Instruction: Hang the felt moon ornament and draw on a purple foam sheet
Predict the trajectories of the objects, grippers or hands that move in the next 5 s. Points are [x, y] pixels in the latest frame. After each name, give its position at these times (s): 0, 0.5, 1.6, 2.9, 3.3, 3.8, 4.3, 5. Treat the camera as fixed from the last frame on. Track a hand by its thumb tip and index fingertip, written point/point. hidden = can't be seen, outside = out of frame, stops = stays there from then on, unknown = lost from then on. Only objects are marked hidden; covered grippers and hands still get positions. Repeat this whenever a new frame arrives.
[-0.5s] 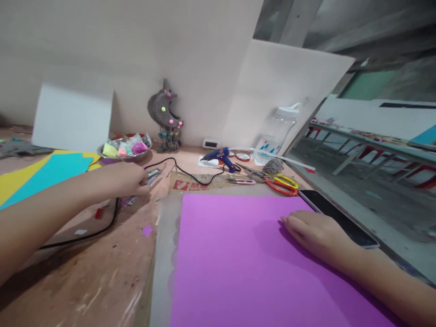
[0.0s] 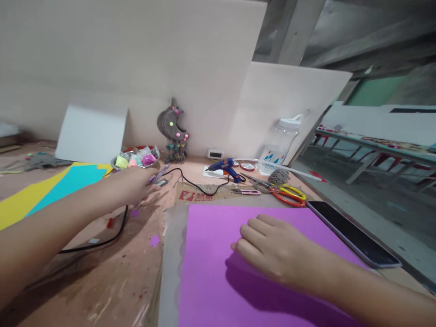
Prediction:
purple foam sheet: [262, 282] [262, 282] [262, 282] [262, 282] [262, 282] [262, 282] [262, 282] [284, 300]
lavender mechanical pencil: [158, 176] hidden [243, 192] [294, 159] [268, 166] [252, 175] [268, 173] [416, 284]
left hand: [158, 188]/[154, 185] [225, 195]/[224, 210] [225, 230]/[226, 229] [225, 230]/[228, 227] [222, 230]/[226, 229] [220, 234]/[224, 231] [218, 228]/[223, 231] [216, 230]/[221, 232]
right hand: [241, 244]/[248, 256] [213, 220]/[195, 212] [245, 147]/[251, 156] [313, 98]/[314, 116] [272, 119]/[275, 135] [251, 129]/[253, 146] [262, 174]/[261, 183] [379, 274]/[374, 279]

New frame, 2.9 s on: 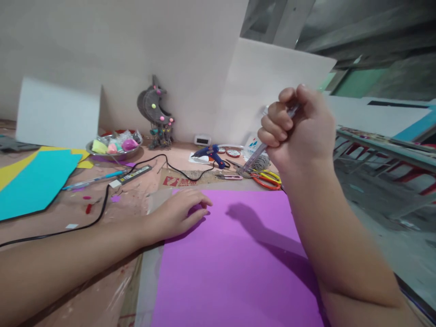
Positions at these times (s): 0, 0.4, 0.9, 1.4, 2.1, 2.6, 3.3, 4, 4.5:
purple foam sheet: [235, 259] [235, 259] [235, 259] [235, 259] [250, 262] [217, 267] [212, 264] [213, 266] [208, 262]
lavender mechanical pencil: [267, 142] [247, 150] [233, 159] [247, 158] [351, 244] [356, 247] [363, 251] [373, 246] [365, 252]
left hand: [207, 211]/[210, 208] [204, 211]/[208, 210] [201, 214]/[206, 212] [200, 209]/[205, 212] [198, 210]/[203, 212] [177, 191]/[180, 186] [175, 193]/[174, 186] [174, 190]/[176, 186] [173, 188]/[173, 187]
right hand: [291, 79]/[289, 99] [253, 101]/[255, 119] [233, 112]/[234, 130] [240, 157]/[240, 166] [329, 239]/[325, 243] unknown

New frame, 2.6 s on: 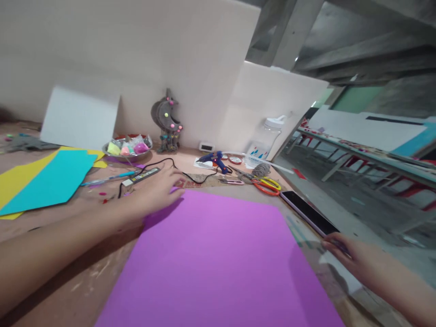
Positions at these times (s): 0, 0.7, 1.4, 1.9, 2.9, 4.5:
purple foam sheet: [221, 259] [216, 259] [217, 260] [212, 256] [196, 258] hidden
lavender mechanical pencil: [349, 250] [356, 255] [365, 251] [358, 257] [349, 243] [272, 210]
black smartphone in a pale case: [309, 214] [309, 214] [309, 214] [309, 214] [305, 222] hidden
left hand: [185, 192]/[187, 188] [182, 194]/[181, 188] [182, 191]/[183, 188] [182, 189]/[180, 188] [165, 188]/[168, 186] unknown

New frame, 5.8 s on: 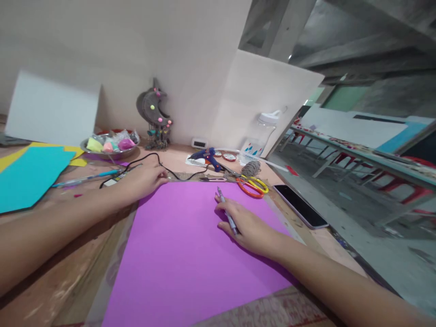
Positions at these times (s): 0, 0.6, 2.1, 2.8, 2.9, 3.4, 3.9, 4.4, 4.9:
purple foam sheet: [199, 243] [199, 244] [191, 246] [216, 258] [223, 258] [247, 249] [245, 241] [249, 250] hidden
lavender mechanical pencil: [227, 211] [230, 208] [246, 191] [238, 208] [226, 214] [249, 208] [236, 252] [265, 211] [282, 200]
translucent plastic mat: [117, 259] [118, 256] [91, 258] [136, 265] stops
left hand: [167, 179]/[165, 180] [172, 191]/[167, 180] [169, 189]/[163, 188] [185, 189]/[185, 190] [183, 187]/[187, 189] [185, 207]/[193, 200] stops
right hand: [219, 224]/[216, 213] [222, 220]/[219, 211] [236, 196]/[234, 187] [229, 221]/[223, 209] [220, 234]/[216, 219] [242, 217]/[237, 212] [226, 267]/[216, 253] [257, 220]/[252, 215] [268, 207]/[261, 202]

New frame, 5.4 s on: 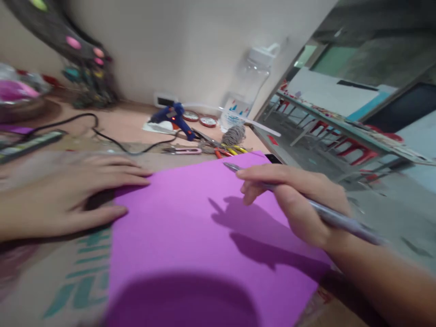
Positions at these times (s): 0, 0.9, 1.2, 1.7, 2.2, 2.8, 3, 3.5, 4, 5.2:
lavender mechanical pencil: [303, 202] [195, 150] [196, 151] [196, 153] [183, 162] [168, 158] [167, 160] [146, 162] [132, 151] [146, 160]
right hand: [262, 188]/[234, 184] [164, 135]/[161, 146] [166, 134]/[163, 145] [166, 130]/[165, 146] [148, 156]/[150, 153] [135, 170]/[144, 175] [134, 172]/[144, 177] [84, 178]/[119, 183] [159, 80]/[147, 137] [162, 89]/[180, 141]

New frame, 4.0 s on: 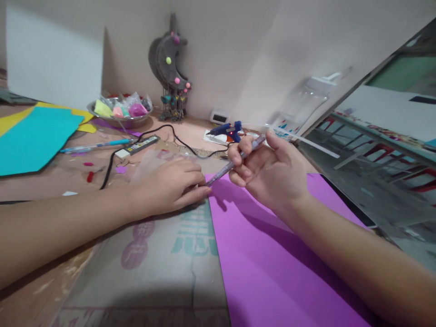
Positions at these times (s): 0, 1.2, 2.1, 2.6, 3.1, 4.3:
left hand: [213, 190]/[197, 194] [211, 191]/[205, 190] stops
right hand: [268, 118]/[255, 153] [272, 124]/[266, 156] [268, 130]/[264, 157] [271, 132]/[269, 156] [269, 134]/[269, 157] [267, 134]/[268, 157]

